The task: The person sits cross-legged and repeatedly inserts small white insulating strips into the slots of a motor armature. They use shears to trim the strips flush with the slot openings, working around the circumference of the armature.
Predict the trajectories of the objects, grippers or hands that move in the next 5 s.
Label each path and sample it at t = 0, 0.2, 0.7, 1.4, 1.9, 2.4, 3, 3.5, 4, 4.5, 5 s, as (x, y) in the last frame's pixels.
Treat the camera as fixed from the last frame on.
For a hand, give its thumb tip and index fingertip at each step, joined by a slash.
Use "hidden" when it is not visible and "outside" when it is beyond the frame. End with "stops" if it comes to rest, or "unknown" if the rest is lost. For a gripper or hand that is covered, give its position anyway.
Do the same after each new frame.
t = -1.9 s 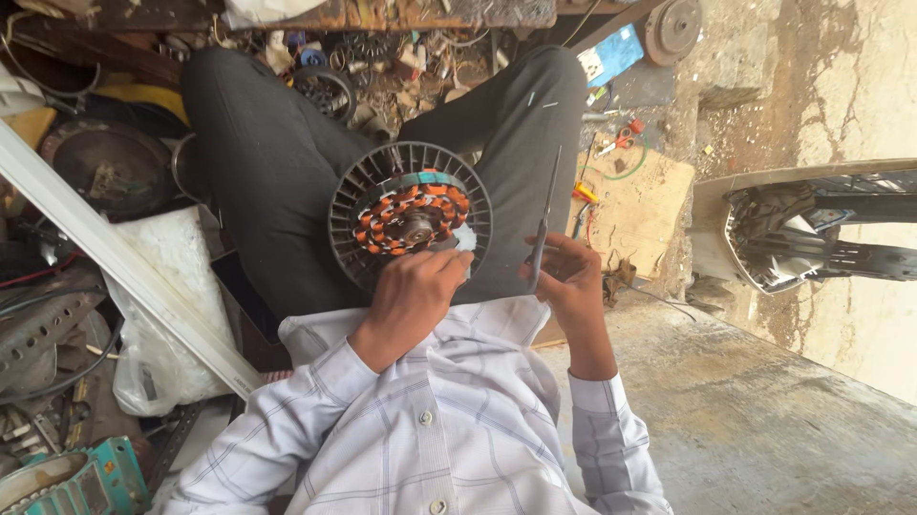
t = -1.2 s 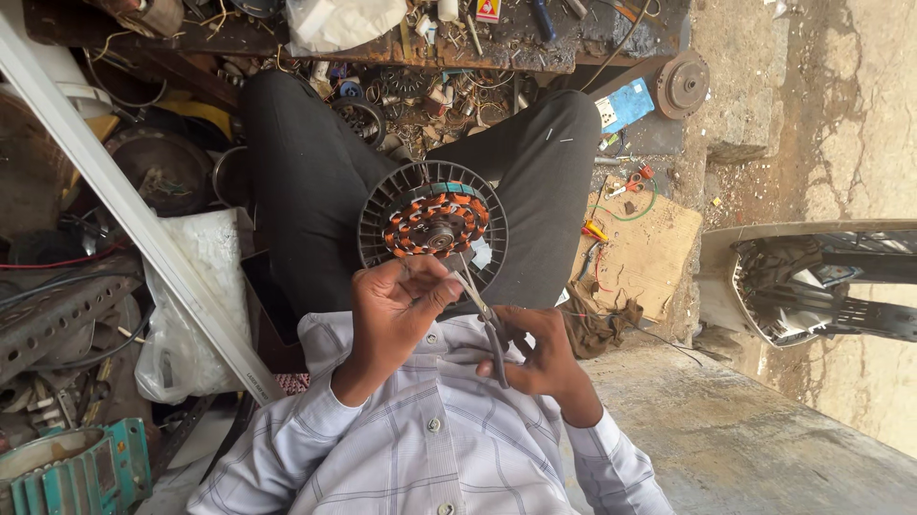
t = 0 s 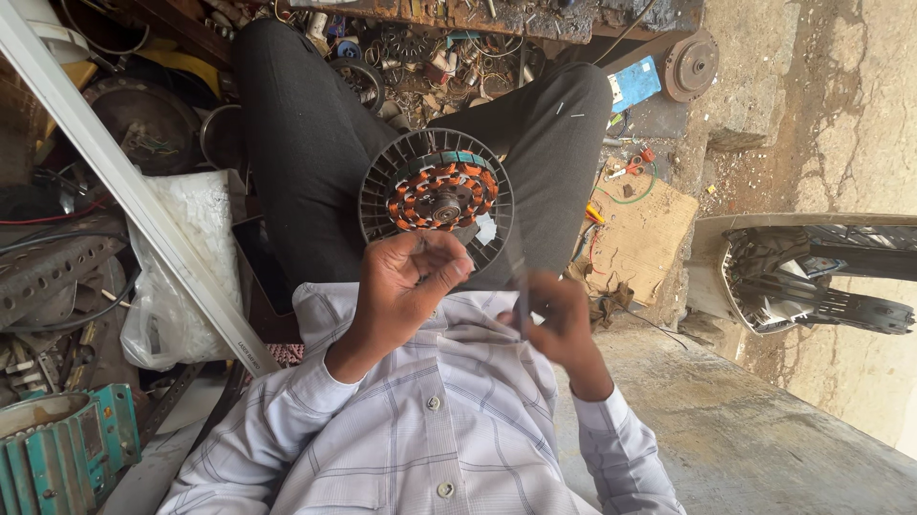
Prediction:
metal shears: (520, 275) (527, 203) (484, 221) stops
small white insulating strip: (456, 251) (455, 253) (470, 258) (482, 282) (483, 280) (473, 275) (478, 271) (481, 279) (494, 247) (477, 198) (466, 193)
left hand: (463, 264)/(463, 252) (450, 251)/(453, 244) (461, 263)/(447, 249) (476, 281)/(458, 274) (476, 275)/(464, 269) (470, 276)/(467, 271) (470, 264)/(465, 268) (479, 266)/(473, 271) (461, 246)/(455, 231) (455, 213)/(452, 199) (457, 228)/(455, 212)
right hand: (497, 312)/(507, 282) (508, 246)/(539, 222) (483, 264)/(503, 258) (496, 288)/(491, 285) (479, 298)/(482, 280) (477, 284)/(481, 256) (482, 281)/(488, 269) (488, 284)/(486, 278) (490, 249)/(498, 243) (480, 203)/(486, 191) (472, 205)/(474, 184)

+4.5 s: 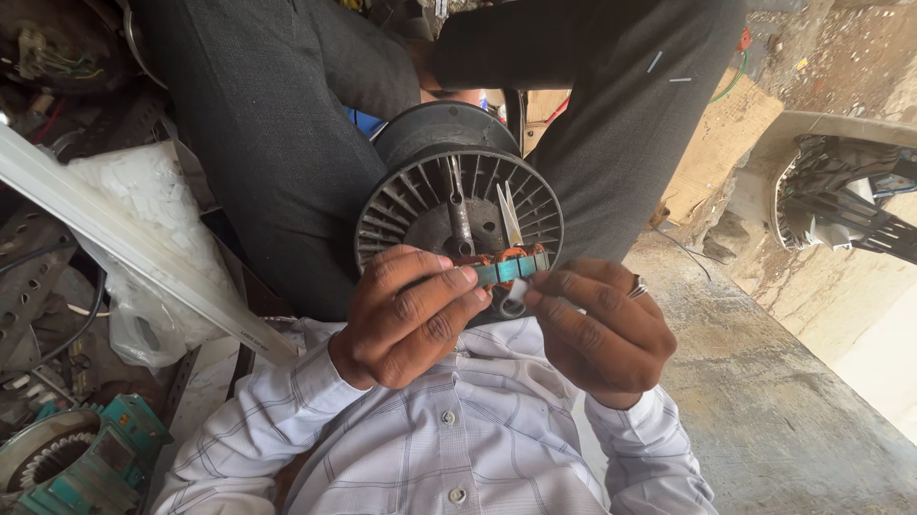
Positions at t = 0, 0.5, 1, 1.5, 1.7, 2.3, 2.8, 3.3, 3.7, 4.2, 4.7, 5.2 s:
metal shears: (513, 240) (513, 240) (513, 240) (513, 240) (513, 240) (513, 240) (513, 240) (547, 286) (641, 259) (591, 307) (512, 351) (511, 369)
small white insulating strip: (517, 290) (503, 299) (496, 299) (498, 304) (498, 300) hidden hidden hidden hidden hidden hidden hidden
small white insulating strip: hidden hidden hidden hidden hidden hidden hidden hidden hidden (509, 329) (493, 343) (494, 352)
left hand: (485, 296)/(483, 292) (487, 317)/(486, 305) (496, 320)/(489, 300) (485, 306)/(485, 261) (496, 314)/(452, 223) (488, 297)/(523, 291) (498, 311)/(449, 217) (450, 362)/(443, 357) (516, 283)/(519, 252) (502, 332)/(503, 327) (488, 348)/(485, 337) (491, 357)/(488, 345)
right hand: (520, 289)/(531, 291) (510, 309)/(516, 297) (498, 300)/(503, 297) (501, 300)/(520, 287) (512, 311)/(536, 283) (523, 319)/(546, 280) (549, 310)/(561, 263) (523, 317)/(556, 262) (590, 297)/(625, 246) (560, 348)/(574, 294) (489, 402)/(509, 330) (489, 419)/(496, 338)

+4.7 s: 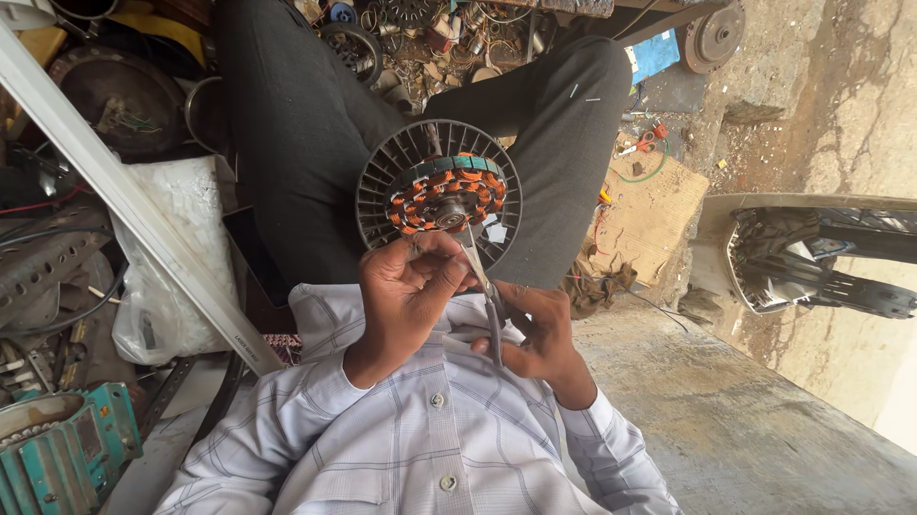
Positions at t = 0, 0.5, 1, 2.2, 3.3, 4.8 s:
metal shears: (487, 289) (487, 290) (488, 291) (499, 212) stops
small white insulating strip: (467, 257) (468, 257) (468, 261) (461, 263) (485, 302) (479, 282)
left hand: (464, 262)/(460, 252) (466, 262)/(462, 252) (464, 261)/(462, 254) (453, 266)/(449, 263) (479, 303)/(465, 285) (476, 280)/(476, 279)
right hand: (471, 350)/(485, 280) (470, 351)/(473, 278) (473, 350)/(480, 291) (489, 265)/(497, 257) (482, 320)/(488, 299) (484, 292)/(485, 282)

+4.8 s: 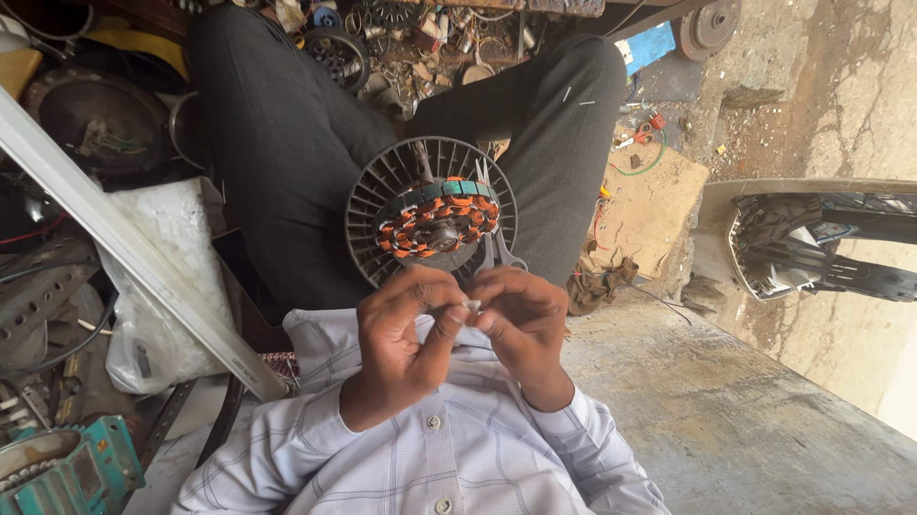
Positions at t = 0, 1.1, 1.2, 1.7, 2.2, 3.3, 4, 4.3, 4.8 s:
copper-wound motor armature with teal rim: (437, 220) (435, 224) (435, 226) (437, 226) (429, 209) (431, 194) (440, 223) stops
metal shears: (493, 226) (493, 226) (493, 226) (493, 226) (493, 226) (493, 226) (512, 229) (547, 210) (556, 210)
small white insulating strip: (473, 306) (457, 228) (454, 227) (444, 223) (441, 227) hidden hidden hidden hidden
left hand: (469, 307)/(468, 305) (432, 252)/(436, 237) (438, 255)/(438, 237) (441, 258)/(444, 236) (435, 241)/(427, 207) (454, 233)/(425, 169) (485, 265)/(485, 243) (482, 240)/(488, 237) (489, 265)/(497, 258)
right hand: (478, 315)/(479, 304) (467, 243)/(465, 218) (465, 241)/(461, 217) (449, 230)/(449, 214) (448, 235)/(450, 216) (535, 218)/(555, 194) (522, 275)/(530, 246) (543, 257)/(547, 222) (542, 258)/(547, 216)

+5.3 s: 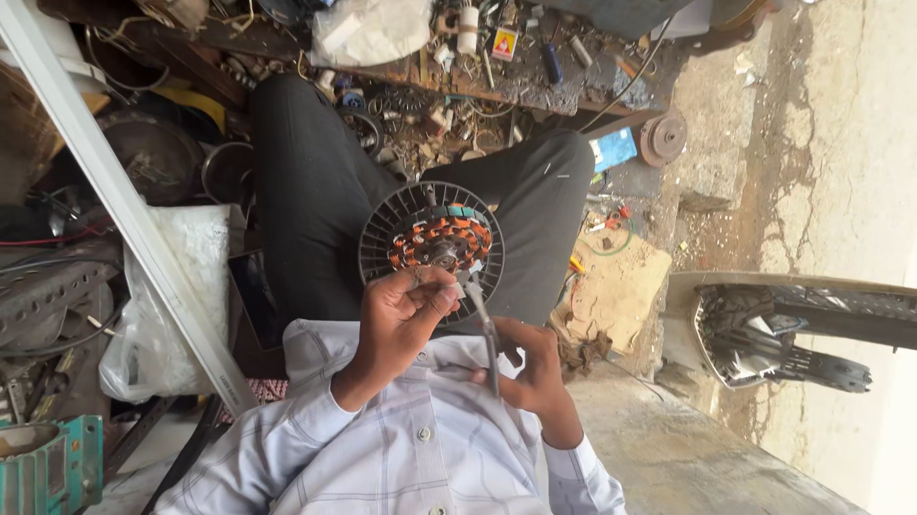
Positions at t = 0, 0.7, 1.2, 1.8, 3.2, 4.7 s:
metal shears: (487, 326) (474, 337) (475, 333) (479, 270) stops
small white insulating strip: (458, 289) (457, 301) (458, 306) (437, 294) (462, 354) (461, 334)
left hand: (451, 297)/(454, 285) (453, 304)/(455, 293) (451, 307)/(451, 297) (432, 299)/(431, 290) (460, 363)/(451, 357) (463, 322)/(457, 320)
right hand: (475, 375)/(486, 326) (462, 386)/(466, 332) (469, 375)/(473, 338) (473, 318)/(485, 309) (464, 359)/(468, 354) (467, 330)/(467, 326)

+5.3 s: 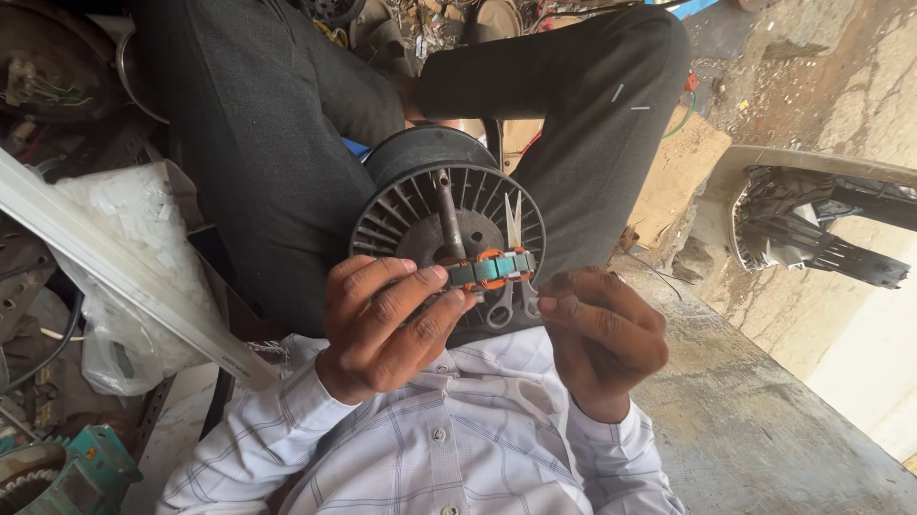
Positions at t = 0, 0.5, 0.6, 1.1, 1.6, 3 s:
small white insulating strip: (496, 345) (492, 303) (491, 303) (483, 298) stops
left hand: (472, 305)/(460, 296) (470, 312)/(462, 303) (468, 313)/(466, 305) (473, 318)/(473, 300) (477, 317)/(478, 303) (470, 306)/(444, 217)
right hand: (540, 302)/(551, 297) (509, 308)/(502, 294) (522, 315)/(505, 294) (487, 300)/(492, 291) (493, 295)/(492, 289) (491, 310)/(512, 280)

